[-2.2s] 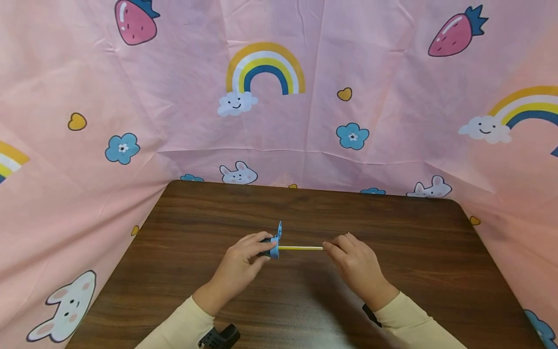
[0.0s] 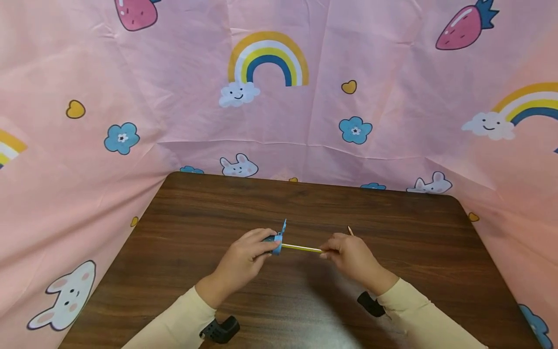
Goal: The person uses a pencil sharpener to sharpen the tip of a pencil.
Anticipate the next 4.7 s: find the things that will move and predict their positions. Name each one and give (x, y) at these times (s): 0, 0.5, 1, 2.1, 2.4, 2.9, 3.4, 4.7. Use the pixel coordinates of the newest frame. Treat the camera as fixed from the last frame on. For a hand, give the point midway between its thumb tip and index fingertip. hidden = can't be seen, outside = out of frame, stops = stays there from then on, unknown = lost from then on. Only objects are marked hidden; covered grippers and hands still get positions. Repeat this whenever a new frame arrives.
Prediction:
right hand: (310, 256) (314, 261) (310, 237) (313, 262) (312, 257) (308, 236) (310, 244) (310, 257)

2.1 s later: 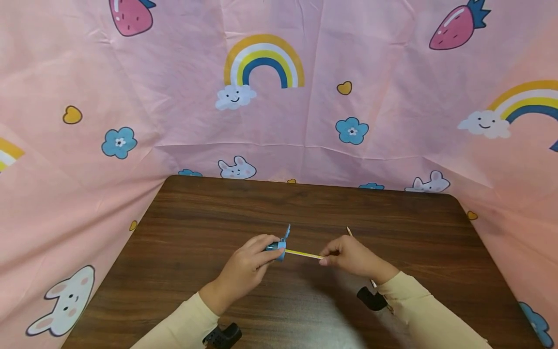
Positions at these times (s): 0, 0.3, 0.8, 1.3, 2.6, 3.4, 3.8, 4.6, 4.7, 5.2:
blue pencil sharpener with flip lid: (277, 249) (276, 247) (271, 244) (273, 245) (279, 248) (269, 241) (268, 240) (270, 242) (271, 242) (275, 243)
yellow striped pencil: (315, 256) (313, 254) (309, 244) (311, 245) (316, 253) (324, 246) (329, 245) (339, 238) (340, 237) (348, 240)
left hand: (270, 254) (270, 252) (267, 247) (269, 248) (272, 253) (263, 245) (262, 244) (265, 243) (266, 244) (269, 243)
right hand: (310, 263) (309, 258) (306, 237) (308, 245) (308, 258) (316, 250) (320, 249) (331, 243) (332, 242) (340, 244)

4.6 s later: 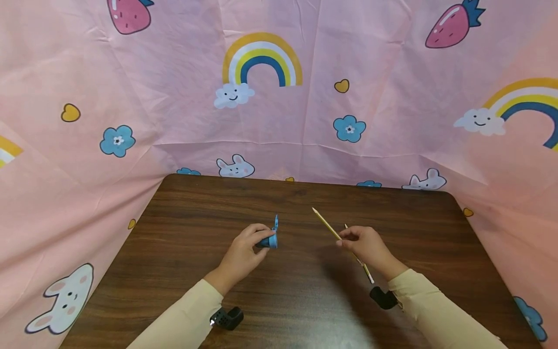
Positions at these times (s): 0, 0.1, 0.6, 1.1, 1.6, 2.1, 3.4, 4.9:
blue pencil sharpener with flip lid: (269, 240) (269, 241) (274, 241) (276, 239) (284, 238) (289, 238) (297, 240) (299, 241)
yellow striped pencil: (337, 236) (338, 235) (346, 238) (359, 238) (367, 238) (375, 238) (384, 249) (384, 250)
left hand: (263, 241) (264, 242) (268, 241) (271, 238) (278, 237) (282, 236) (291, 237) (293, 239)
right hand: (329, 240) (330, 240) (338, 242) (349, 241) (358, 239) (365, 239) (377, 252) (376, 253)

